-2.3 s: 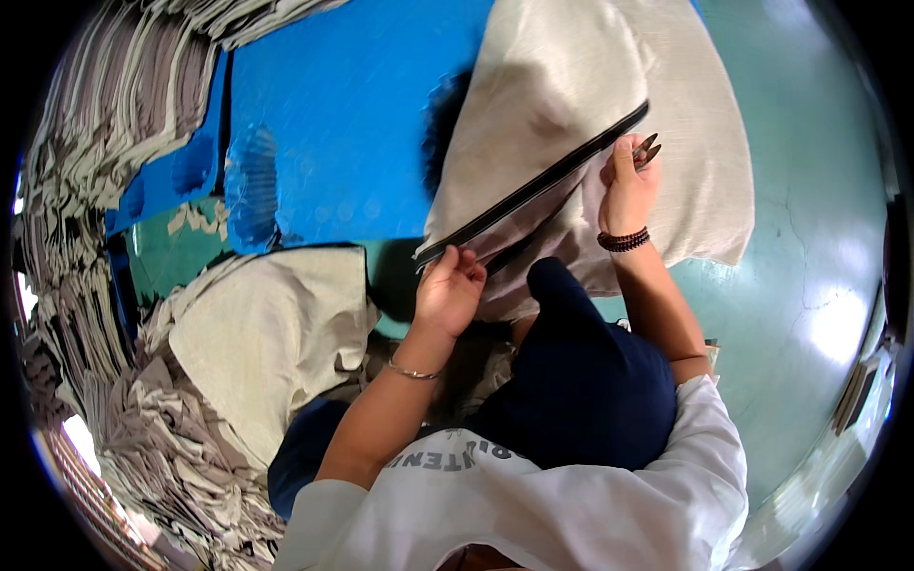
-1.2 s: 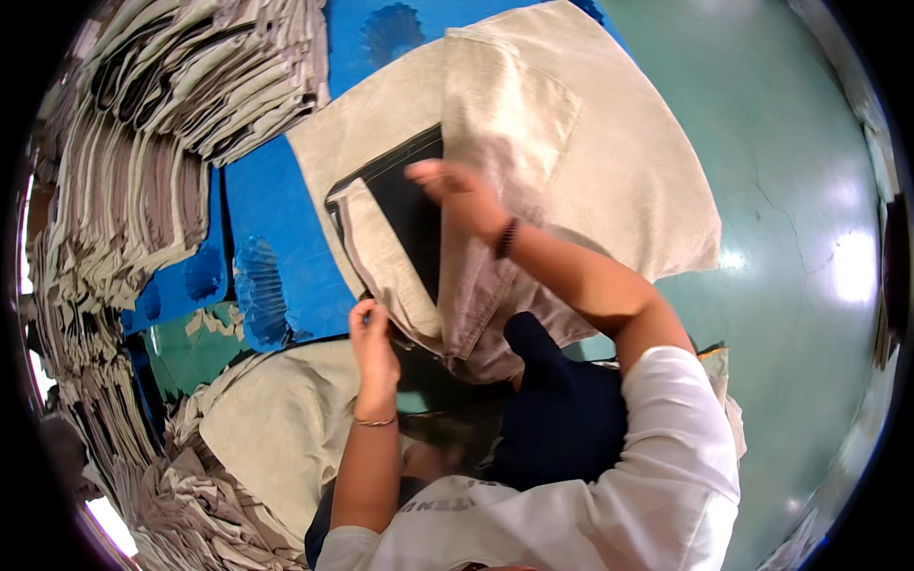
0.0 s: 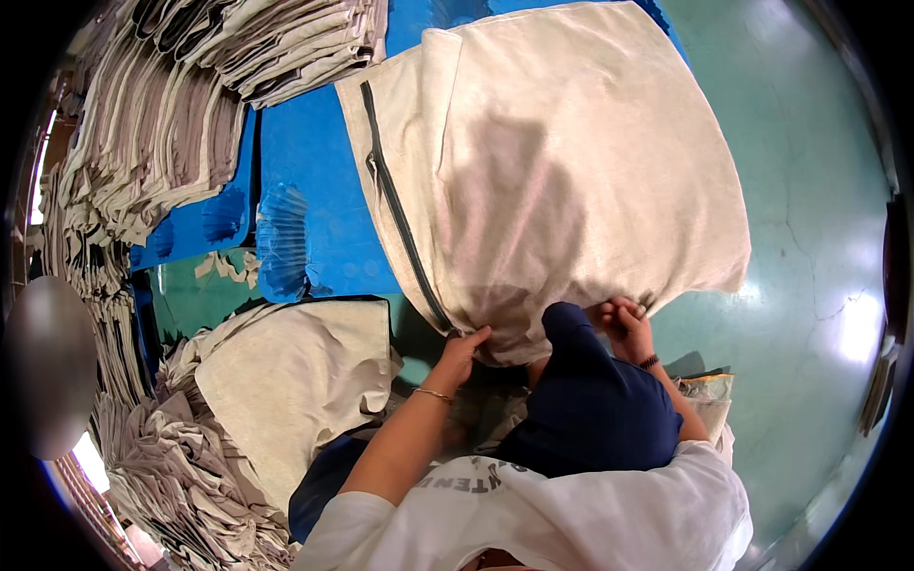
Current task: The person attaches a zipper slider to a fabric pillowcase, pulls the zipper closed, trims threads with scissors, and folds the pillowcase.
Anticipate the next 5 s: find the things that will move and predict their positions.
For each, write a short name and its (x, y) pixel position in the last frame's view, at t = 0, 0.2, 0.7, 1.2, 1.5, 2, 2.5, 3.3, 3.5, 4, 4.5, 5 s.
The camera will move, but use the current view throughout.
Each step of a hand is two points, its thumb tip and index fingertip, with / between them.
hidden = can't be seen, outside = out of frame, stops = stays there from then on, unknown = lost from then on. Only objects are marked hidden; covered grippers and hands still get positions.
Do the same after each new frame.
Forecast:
beige zippered pillowcase: (543, 178) (552, 182) (557, 181) hidden (603, 36) (550, 208) (549, 170) (530, 116) (536, 107) (522, 140) (536, 175) (544, 184)
small metal thread snips: (614, 310) (692, 319) (795, 277) hidden hidden hidden hidden hidden hidden (757, 177) (752, 227) (750, 245)
left hand: (489, 329)/(481, 317) (482, 339)/(479, 328) (428, 307)/(451, 297) unknown
right hand: (620, 307)/(614, 300) (696, 307)/(683, 300) (760, 240)/(745, 217) unknown

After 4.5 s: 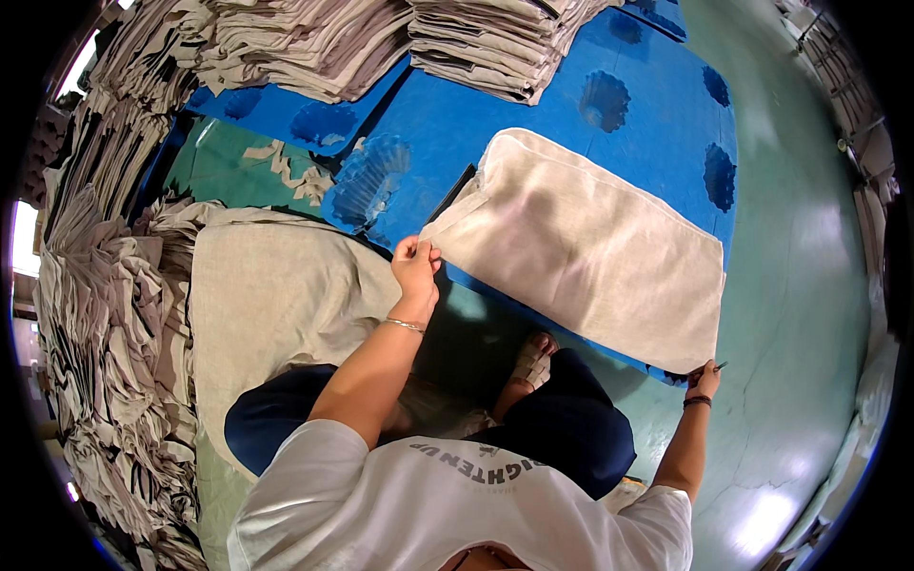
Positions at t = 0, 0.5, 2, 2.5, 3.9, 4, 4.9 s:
beige zippered pillowcase: (586, 250) (582, 261) (591, 268) (560, 233) (574, 266) stops
small metal thread snips: (714, 368) (705, 385) (604, 222) (533, 231) (658, 275) (656, 284) (638, 364)
left hand: (427, 240)/(422, 238) (427, 251)/(423, 263) (444, 244)/(460, 245) (492, 205)/(491, 177) (516, 323)/(519, 326) (517, 310)/(521, 318) (523, 306)/(518, 314)
right hand: (712, 357)/(708, 361) (702, 376)/(698, 374) (593, 219)/(603, 197) (530, 221)/(528, 205) (634, 274)/(660, 274) (634, 275)/(657, 275) (599, 359)/(630, 352)

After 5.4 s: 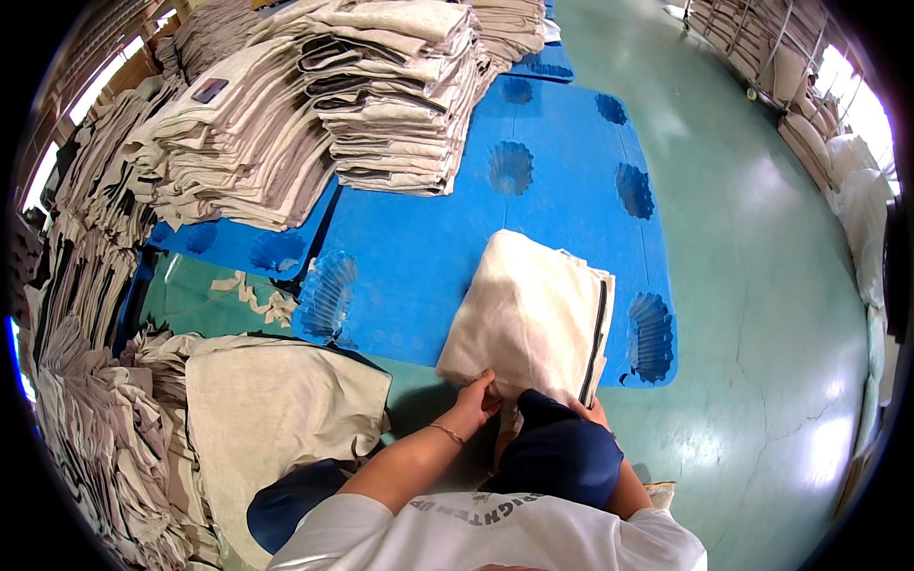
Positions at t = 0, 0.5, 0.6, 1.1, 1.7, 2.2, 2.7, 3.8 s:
beige zippered pillowcase: (531, 317) (561, 320) (566, 286) (552, 82) (513, 158) stops
beige zippered pillowcase: (278, 414) (278, 414) (278, 414) (278, 414) (278, 414) (278, 414) (249, 429) (250, 477)
small metal thread snips: (623, 381) (634, 377) hidden hidden hidden hidden hidden (265, 415)
left hand: (491, 371)/(491, 379) (462, 350)/(473, 355) (460, 314)/(474, 317) (459, 98)/(443, 97) (270, 396)/(274, 395) (321, 409)/(315, 395) (284, 353)/(279, 340) (391, 397)/(394, 389)
right hand: (571, 401)/(578, 396) (644, 334)/(633, 323) (660, 274)/(646, 268) (640, 126)/(632, 129) (585, 288)/(583, 284) (465, 283)/(455, 283) (460, 382)/(456, 380) (268, 439)/(254, 410)

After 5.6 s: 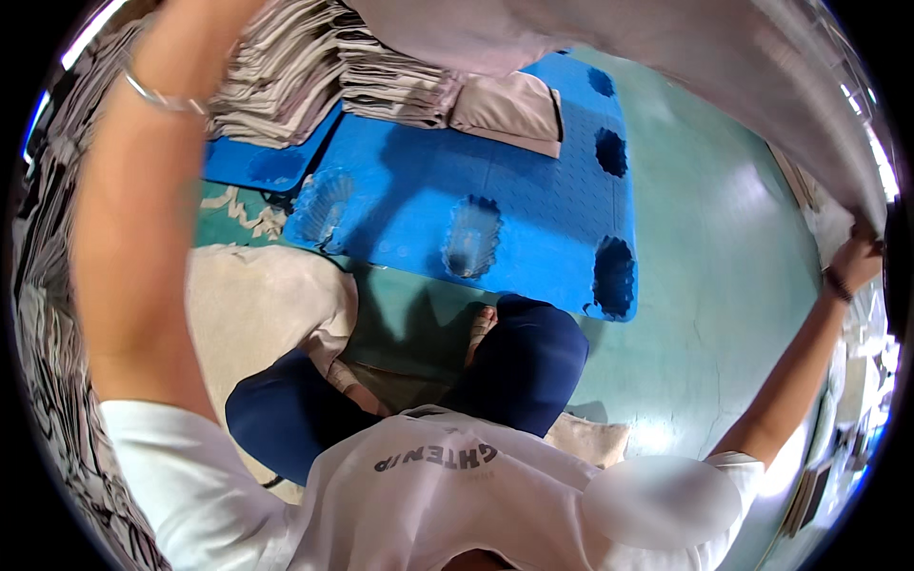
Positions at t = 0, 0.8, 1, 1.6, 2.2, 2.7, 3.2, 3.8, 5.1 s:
beige zippered pillowcase: (657, 50) (541, 242) (537, 246) (537, 253) (532, 259) (528, 265) (527, 271) (530, 276) (527, 279)
small metal thread snips: hidden (604, 395) (609, 393) (569, 270) (467, 271) (466, 276) (447, 292) (438, 318) (450, 291)
left hand: outside (452, 298)/(466, 297) (456, 313)/(468, 310) (453, 352)/(456, 349) (438, 320)/(433, 299) (434, 321)/(429, 318) (436, 317)/(433, 309) (434, 321)/(435, 307) (425, 310)/(423, 295)
right hand: (862, 212)/(874, 208) (614, 385)/(613, 383) (634, 387)/(622, 384) (571, 266)/(570, 261) (460, 274)/(451, 274) (459, 277)/(451, 275) (453, 301)/(445, 284) (447, 330)/(447, 320) (453, 305)/(452, 289)

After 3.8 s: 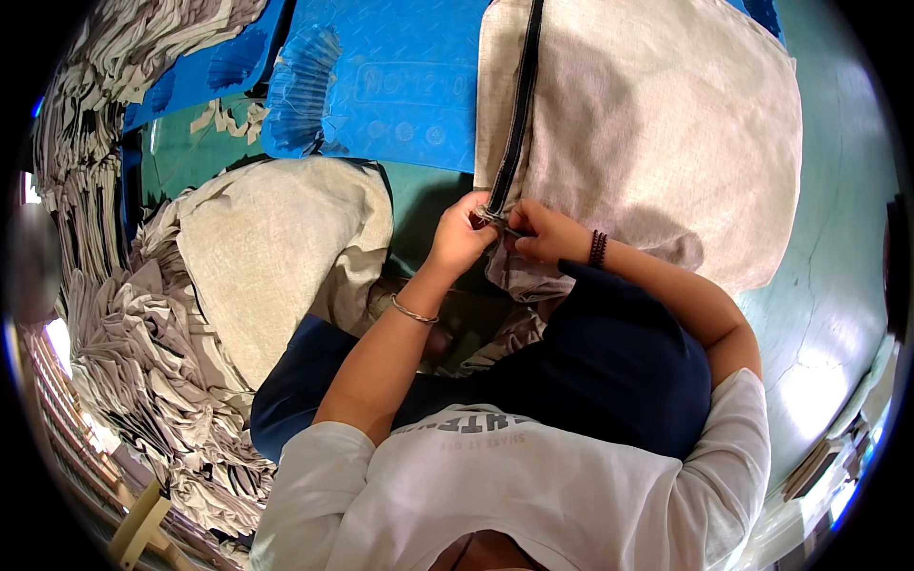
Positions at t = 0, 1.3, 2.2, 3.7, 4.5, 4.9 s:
small metal thread snips: (503, 226) (520, 185) (515, 191) (512, 215) (509, 219) (501, 263)
left hand: (498, 227)/(499, 204) (481, 214)/(476, 194) (485, 209)/(484, 213) (483, 200)/(486, 199) (484, 203)/(487, 203) (489, 207)/(490, 202)
right hand: (516, 247)/(516, 227) (525, 208)/(523, 181) (532, 210)/(524, 179) (542, 230)/(523, 204) (531, 231)/(516, 210) (524, 262)/(502, 251)

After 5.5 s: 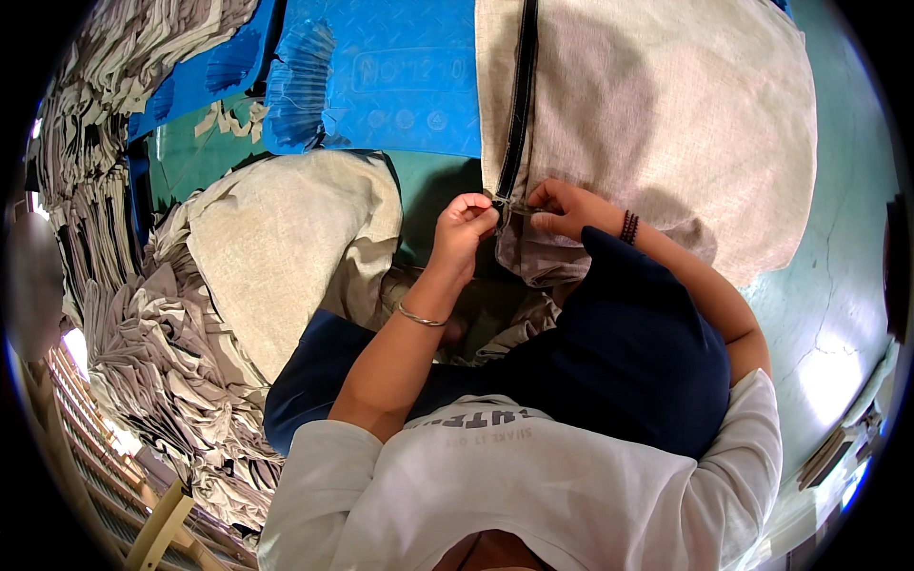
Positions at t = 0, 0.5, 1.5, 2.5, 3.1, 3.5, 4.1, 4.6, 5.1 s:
beige zippered pillowcase: (650, 131) (648, 132) (648, 135) (649, 135) (651, 133) (651, 133) (654, 134) (655, 129) (668, 104)
small metal thread snips: (524, 208) (532, 208) (532, 194) (518, 195) (538, 170) (568, 134) (574, 130) (574, 134) (598, 132)
left hand: (489, 210)/(484, 203) (499, 207)/(498, 205) (498, 214)/(499, 214) (486, 214)/(485, 212) (461, 231)/(458, 230) (478, 187)/(468, 172) (494, 119)/(491, 120) (480, 167)/(479, 163) (553, 145)/(534, 106)
right hand: (538, 218)/(534, 204) (537, 213)/(534, 201) (526, 202)/(533, 197) (515, 204)/(523, 197) (526, 180)/(532, 178) (556, 151)/(561, 138) (559, 147)/(561, 134) (560, 148)/(565, 148) (575, 139)/(579, 143)

